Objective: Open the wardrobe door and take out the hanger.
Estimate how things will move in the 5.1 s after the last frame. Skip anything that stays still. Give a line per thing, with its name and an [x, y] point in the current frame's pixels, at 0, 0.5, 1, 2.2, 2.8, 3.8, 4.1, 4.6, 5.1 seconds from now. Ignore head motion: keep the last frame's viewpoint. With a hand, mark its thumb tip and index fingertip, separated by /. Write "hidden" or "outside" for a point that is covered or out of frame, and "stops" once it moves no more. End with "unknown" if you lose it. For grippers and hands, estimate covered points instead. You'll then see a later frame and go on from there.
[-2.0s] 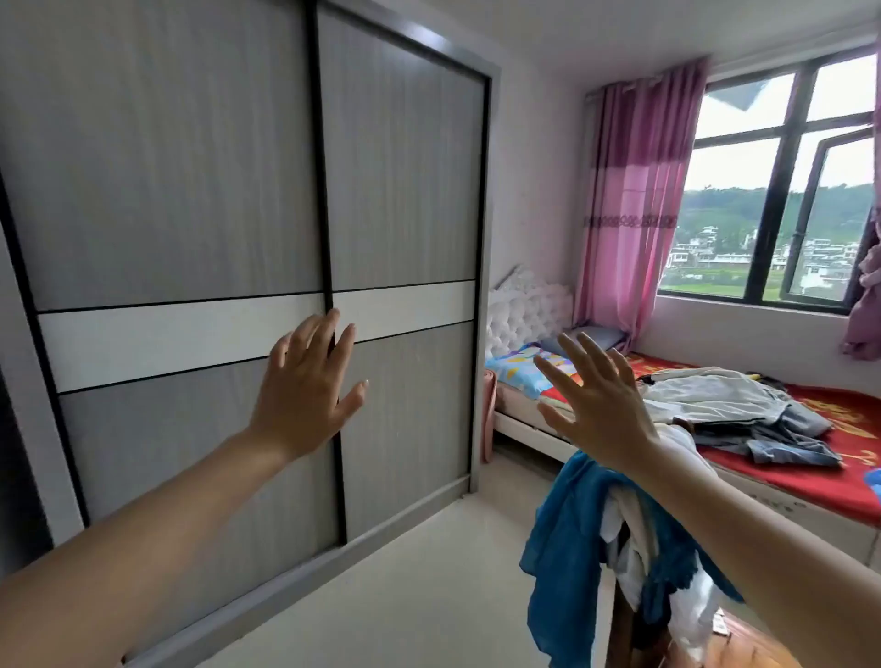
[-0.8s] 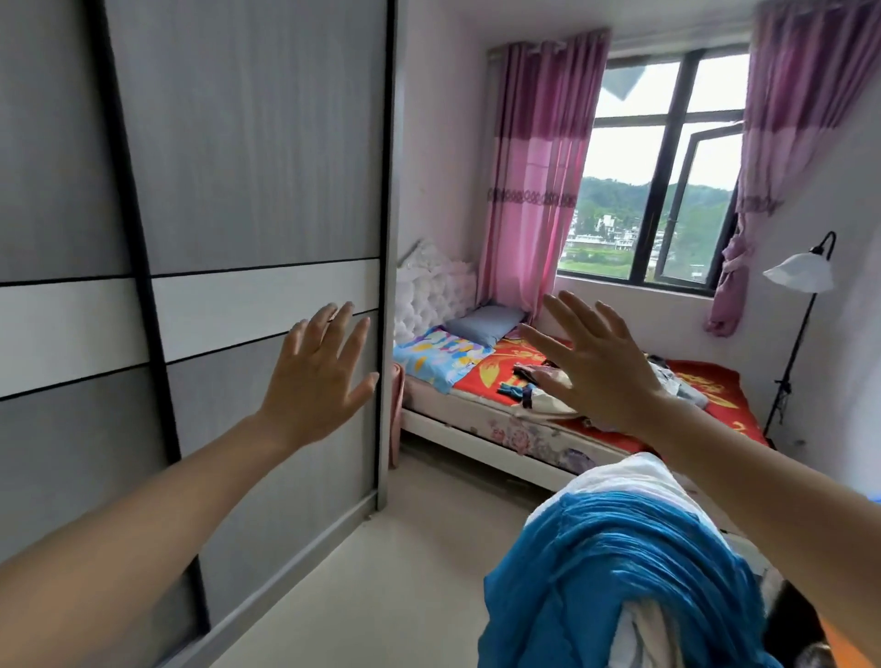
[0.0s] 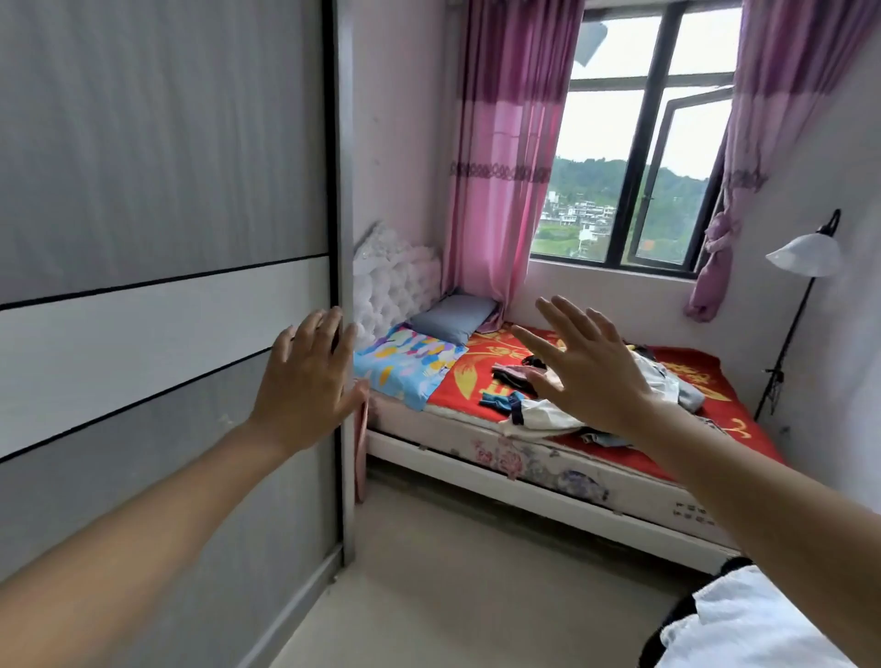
grey sliding wardrobe door with white band: [165, 337] [165, 337] [165, 337] [165, 337] [165, 337] [242, 282] [229, 283] [188, 295] [72, 311]
left hand: [364, 377]/[345, 330] [492, 325]/[480, 296] [447, 309]/[434, 290] [348, 292]/[318, 298] [272, 319]/[239, 311] [234, 288]/[216, 268] [225, 289]/[210, 265] [175, 302]/[159, 273] [28, 337]/outside
right hand: [529, 368]/[523, 333] [604, 331]/[601, 301] [529, 316]/[526, 297] [371, 309]/[360, 285] [310, 306]/[298, 282] [285, 277]/[284, 255] [275, 279]/[276, 256] [242, 286]/[238, 263] [182, 299]/[161, 274]

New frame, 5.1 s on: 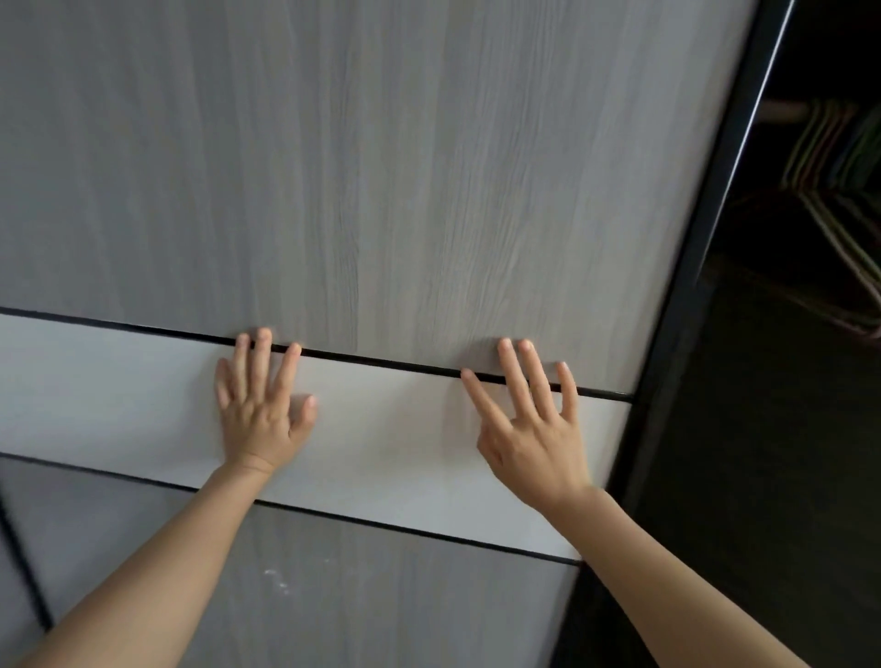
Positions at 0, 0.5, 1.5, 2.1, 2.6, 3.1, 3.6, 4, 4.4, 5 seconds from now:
grey sliding wardrobe door with white band: [317, 379] [127, 352] outside [48, 325] hidden hidden hidden hidden hidden hidden
pink clothes hanger: hidden hidden hidden [759, 238] [759, 238] [815, 231] [776, 238] [776, 196] [697, 234] [709, 597]
left hand: [309, 385]/[289, 337] [196, 381]/[163, 343] [202, 418]/[139, 355] [310, 395]/[317, 378] [521, 431]/[527, 414] [569, 377]/[558, 348] [560, 365]/[547, 329] [562, 354]/[552, 320] [580, 365]/[576, 301] [695, 567]/[674, 583]
right hand: [497, 409]/[474, 360] [418, 373]/[463, 309] [237, 379]/[212, 310] [490, 391]/[469, 327] [847, 483]/[843, 417] [849, 314]/[876, 294] [802, 297]/[806, 297] [799, 246]/[794, 271] [829, 288]/[839, 323] outside

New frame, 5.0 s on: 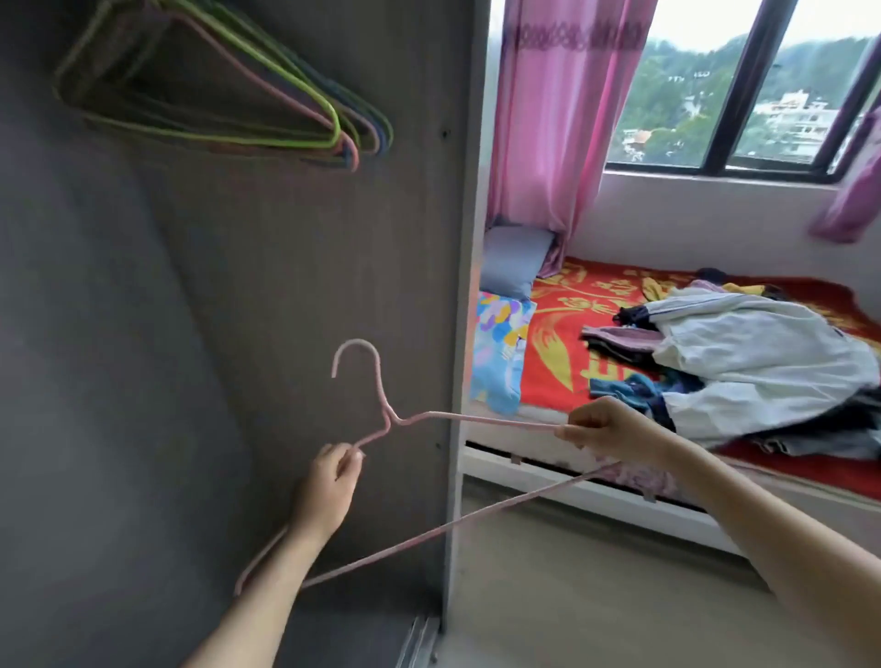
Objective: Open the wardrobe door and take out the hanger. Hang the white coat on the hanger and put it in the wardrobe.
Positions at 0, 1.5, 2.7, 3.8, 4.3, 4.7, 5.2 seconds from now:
pink clothes hanger: [406, 475] [822, 393] outside outside outside [873, 256] [824, 245]
white coat with navy collar and stripes: [764, 358] [764, 358] [764, 358] [764, 358] [775, 357] [767, 318] [716, 335]
left hand: [357, 452]/[354, 478] [730, 405]/[727, 397] [840, 350]/[829, 352] [790, 347]/[796, 345] [817, 342]/[803, 342] [842, 291]/[827, 283] [740, 268]/[743, 257]
right hand: [551, 433]/[583, 451] [811, 400]/[830, 409] outside [878, 386]/outside outside [842, 276]/[861, 269] [814, 244]/[820, 254]

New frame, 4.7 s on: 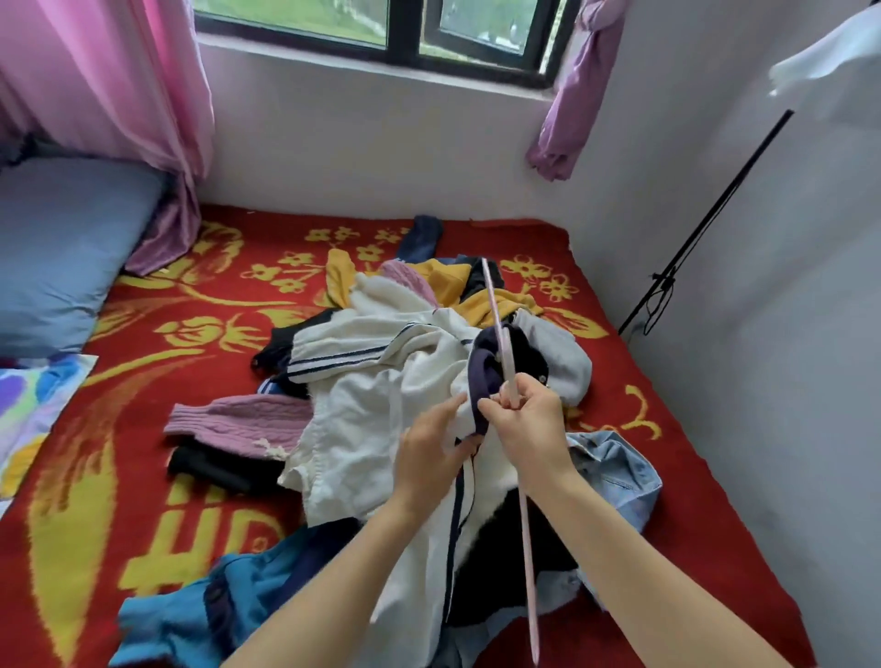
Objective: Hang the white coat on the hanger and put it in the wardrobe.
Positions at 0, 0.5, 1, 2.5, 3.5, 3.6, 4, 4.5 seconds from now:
pink clothes hanger: [515, 434] [414, 426] [400, 459] [383, 575] [433, 446] [458, 399] [528, 378] [474, 406]
white coat with navy collar and stripes: [392, 441] [295, 513] [294, 543] [292, 614] [287, 528] [288, 484] [318, 483] [320, 587]
left hand: [487, 435]/[469, 391] [226, 448]/[234, 406] [196, 474]/[196, 437] [113, 567]/[149, 538] [66, 551]/[22, 555] outside [51, 348]/[54, 333] [188, 575]/[193, 569]
right hand: [483, 403]/[508, 411] [408, 344]/[424, 377] [361, 475]/[390, 489] [340, 506]/[330, 484] [369, 292]/[382, 289] [409, 209]/[428, 207] [488, 217]/[504, 212] [456, 422]/[434, 370]

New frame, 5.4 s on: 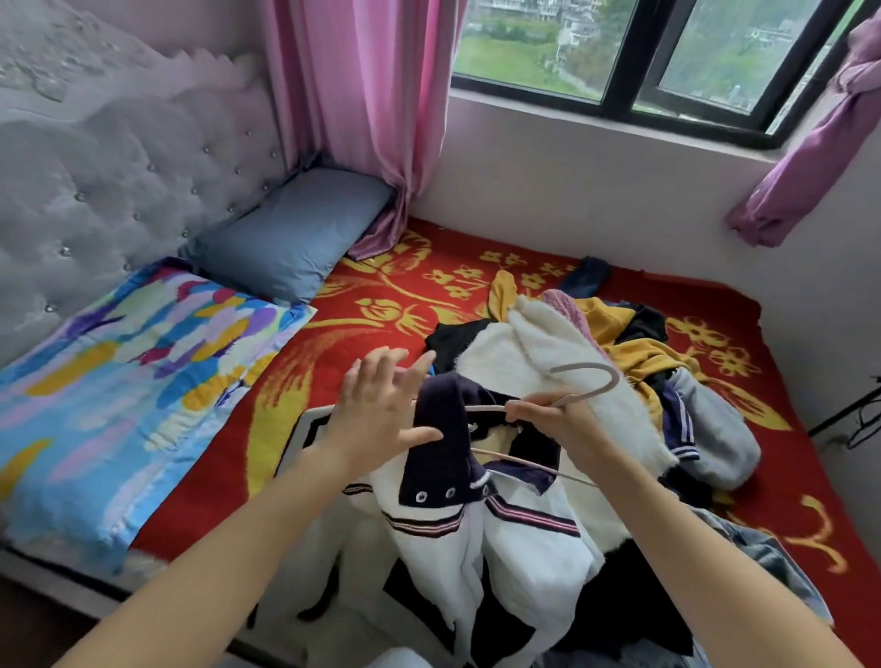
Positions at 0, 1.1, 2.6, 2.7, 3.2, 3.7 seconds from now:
pink clothes hanger: [498, 430] [472, 366] [428, 320] [431, 312] [464, 262] [507, 247]
white coat with navy collar and stripes: [440, 537] [411, 497] [434, 467] [439, 465] [432, 449] [451, 449]
left hand: [435, 430]/[427, 369] [369, 350]/[381, 311] [325, 339]/[333, 304] [336, 335]/[340, 296] [352, 282]/[364, 237] [402, 279]/[424, 229]
right hand: [505, 404]/[509, 418] [630, 367]/[607, 376] [661, 332]/[642, 328] [671, 318]/[668, 315] [698, 316]/[692, 320] [700, 318]/[697, 319]

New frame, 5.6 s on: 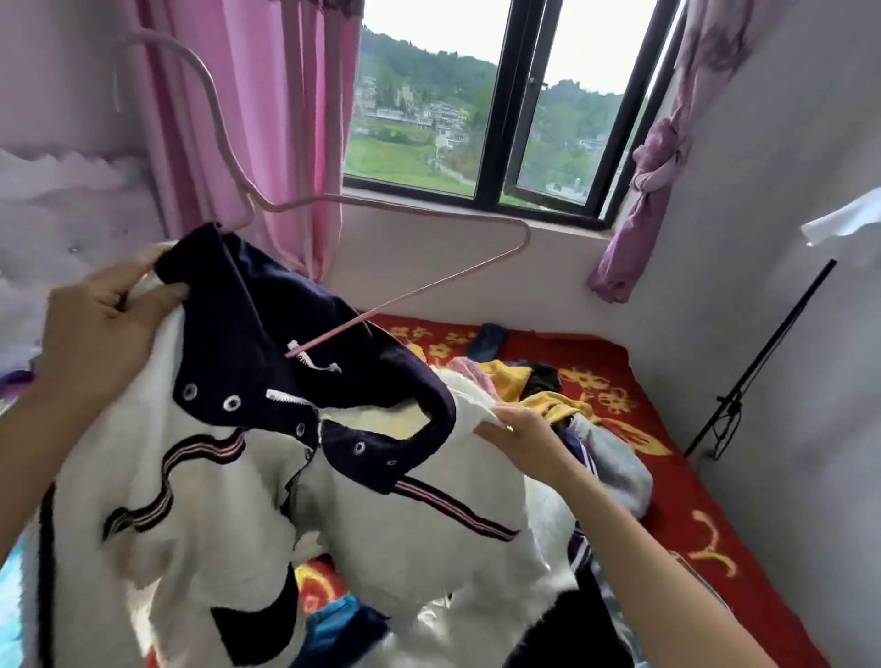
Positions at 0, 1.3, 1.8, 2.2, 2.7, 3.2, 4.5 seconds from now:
pink clothes hanger: [282, 248] [288, 361] [303, 359] [291, 379] [304, 366] [308, 361] [336, 368]
white coat with navy collar and stripes: [282, 489] [293, 543] [308, 529] [308, 533] [332, 516] [346, 499] [338, 528]
left hand: [182, 271]/[175, 255] [176, 378]/[179, 339] [199, 365]/[203, 329] [236, 373]/[260, 345] [242, 360]/[248, 341] [256, 364]/[250, 334] [191, 396]/[199, 361]
right hand: [473, 423]/[483, 440] [490, 402]/[471, 388] [550, 399]/[516, 367] [495, 440]/[504, 408] [477, 353]/[477, 330] [505, 341]/[526, 378] [381, 363]/[406, 381]

